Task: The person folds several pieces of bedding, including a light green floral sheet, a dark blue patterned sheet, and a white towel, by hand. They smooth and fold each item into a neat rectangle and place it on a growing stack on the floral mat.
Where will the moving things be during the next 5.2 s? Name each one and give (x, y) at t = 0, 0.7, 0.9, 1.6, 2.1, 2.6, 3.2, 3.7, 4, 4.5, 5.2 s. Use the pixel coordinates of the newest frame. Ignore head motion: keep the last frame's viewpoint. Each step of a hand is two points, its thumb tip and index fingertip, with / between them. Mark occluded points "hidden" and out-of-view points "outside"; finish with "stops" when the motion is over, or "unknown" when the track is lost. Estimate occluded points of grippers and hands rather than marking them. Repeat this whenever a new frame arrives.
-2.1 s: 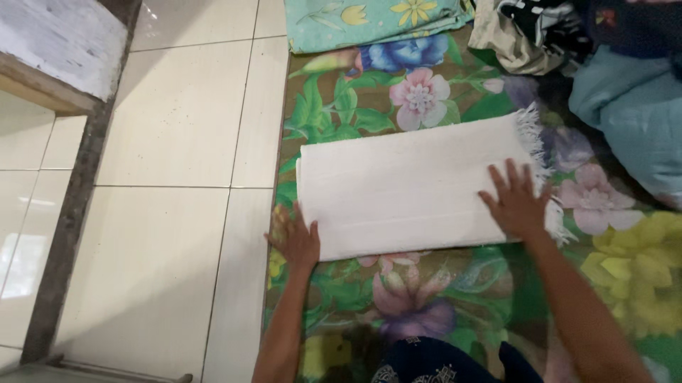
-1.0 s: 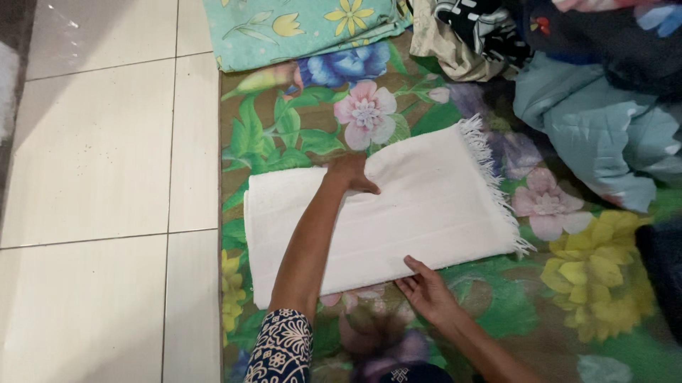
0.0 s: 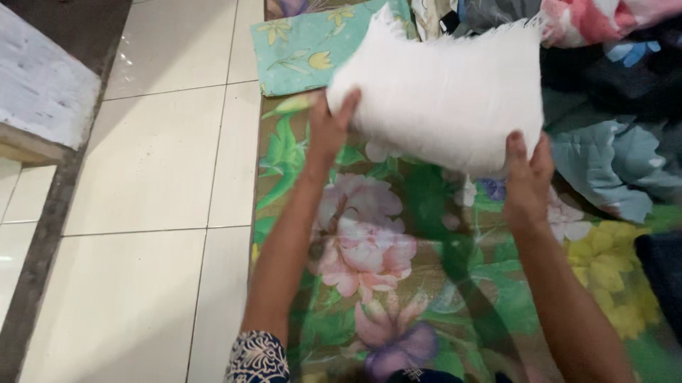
white fringed towel: (442, 96) (408, 202) (414, 202) (553, 210) outside outside outside stops
purple patterned sheet: hidden hidden hidden outside outside outside outside outside outside outside (601, 25)
left hand: (355, 98)/(352, 88) (357, 229)/(349, 225) (362, 217)/(345, 219) (512, 198)/(517, 189) outside outside outside outside (645, 116)/(638, 115) (623, 44)/(619, 54) (434, 34)/(447, 42)
right hand: (515, 142)/(515, 132) (454, 216)/(463, 217) (456, 212)/(465, 214) outside/(649, 257) outside outside outside outside outside outside (571, 299)/(568, 316)

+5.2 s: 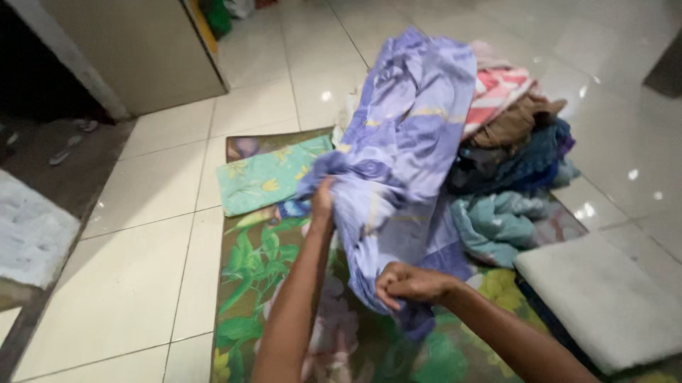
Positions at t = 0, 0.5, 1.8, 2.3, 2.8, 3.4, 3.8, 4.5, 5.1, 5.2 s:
purple patterned sheet: (400, 165) (293, 247) (305, 281) (303, 268) (307, 271) (250, 262) (301, 277) (296, 283) (294, 287) (290, 298)
left hand: (326, 175)/(336, 177) (179, 266)/(170, 259) (277, 259)/(260, 234) (253, 242)/(254, 235) (285, 251)/(283, 240) (67, 293)/(61, 289) (177, 364)/(178, 359) (171, 353)/(169, 349) (233, 319)/(229, 309) (266, 317)/(262, 304)
right hand: (389, 292)/(394, 304) (350, 299)/(343, 289) (329, 254)/(336, 245) (355, 253)/(352, 244) (332, 269)/(328, 253) (402, 231)/(404, 221) (410, 298)/(404, 286) (385, 308)/(378, 302) (332, 283)/(327, 264) (304, 325)/(295, 290)

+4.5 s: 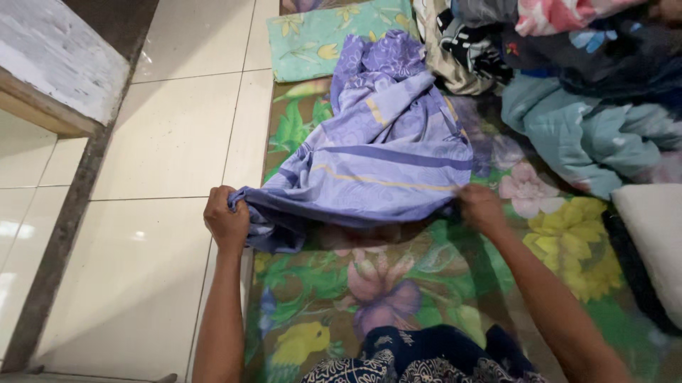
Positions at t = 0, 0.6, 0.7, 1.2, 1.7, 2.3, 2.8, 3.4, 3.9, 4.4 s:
purple patterned sheet: (368, 154) (374, 168) (367, 182) (372, 192) (348, 209) (357, 231) (385, 192) (385, 184) (365, 176) (370, 224)
left hand: (234, 198)/(233, 194) (305, 180)/(302, 167) (347, 187)/(344, 171) (209, 178)/(217, 190) (87, 198)/(102, 188) (349, 172)/(363, 168) (359, 201)/(363, 184) (345, 183)/(348, 181) (315, 108)/(310, 96) (372, 156)/(374, 159)
right hand: (464, 204)/(458, 195) (443, 163)/(440, 137) (391, 206)/(386, 162) (538, 141)/(526, 138) (640, 217)/(615, 241) (446, 203)/(426, 193) (451, 212)/(435, 205) (424, 204)/(416, 201) (370, 254)/(339, 245) (394, 174)/(392, 167)

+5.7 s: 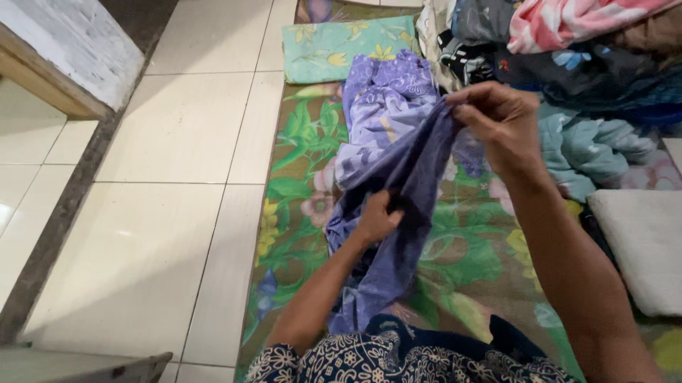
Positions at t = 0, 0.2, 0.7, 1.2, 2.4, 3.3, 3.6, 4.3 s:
purple patterned sheet: (389, 176) (399, 173) (386, 167) (390, 176) (419, 169) (425, 163) (414, 163) (400, 56)
left hand: (402, 210)/(400, 192) (419, 254)/(418, 244) (382, 178)/(389, 175) (415, 242)/(417, 234) (376, 215)/(373, 211) (425, 234)/(425, 232) (451, 238)/(445, 230) outside
right hand: (459, 110)/(454, 101) (502, 80)/(500, 70) (436, 167)/(435, 132) (438, 155)/(430, 151) (551, 106)/(545, 117) (530, 83)/(531, 92) (495, 92)/(498, 102) (531, 38)/(527, 26)

